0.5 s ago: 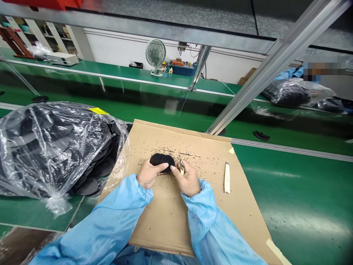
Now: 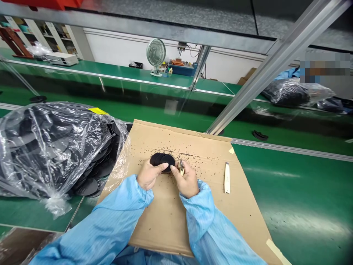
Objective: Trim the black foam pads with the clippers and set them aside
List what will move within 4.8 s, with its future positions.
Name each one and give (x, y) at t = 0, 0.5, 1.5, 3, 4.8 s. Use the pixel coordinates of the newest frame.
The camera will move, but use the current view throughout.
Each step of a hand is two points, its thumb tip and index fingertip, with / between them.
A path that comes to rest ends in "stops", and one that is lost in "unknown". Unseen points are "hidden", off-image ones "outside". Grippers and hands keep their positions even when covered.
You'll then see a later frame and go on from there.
right hand: (173, 166)/(174, 167) (173, 166)/(174, 167) (171, 167)/(174, 165) (178, 162)/(179, 160) unknown

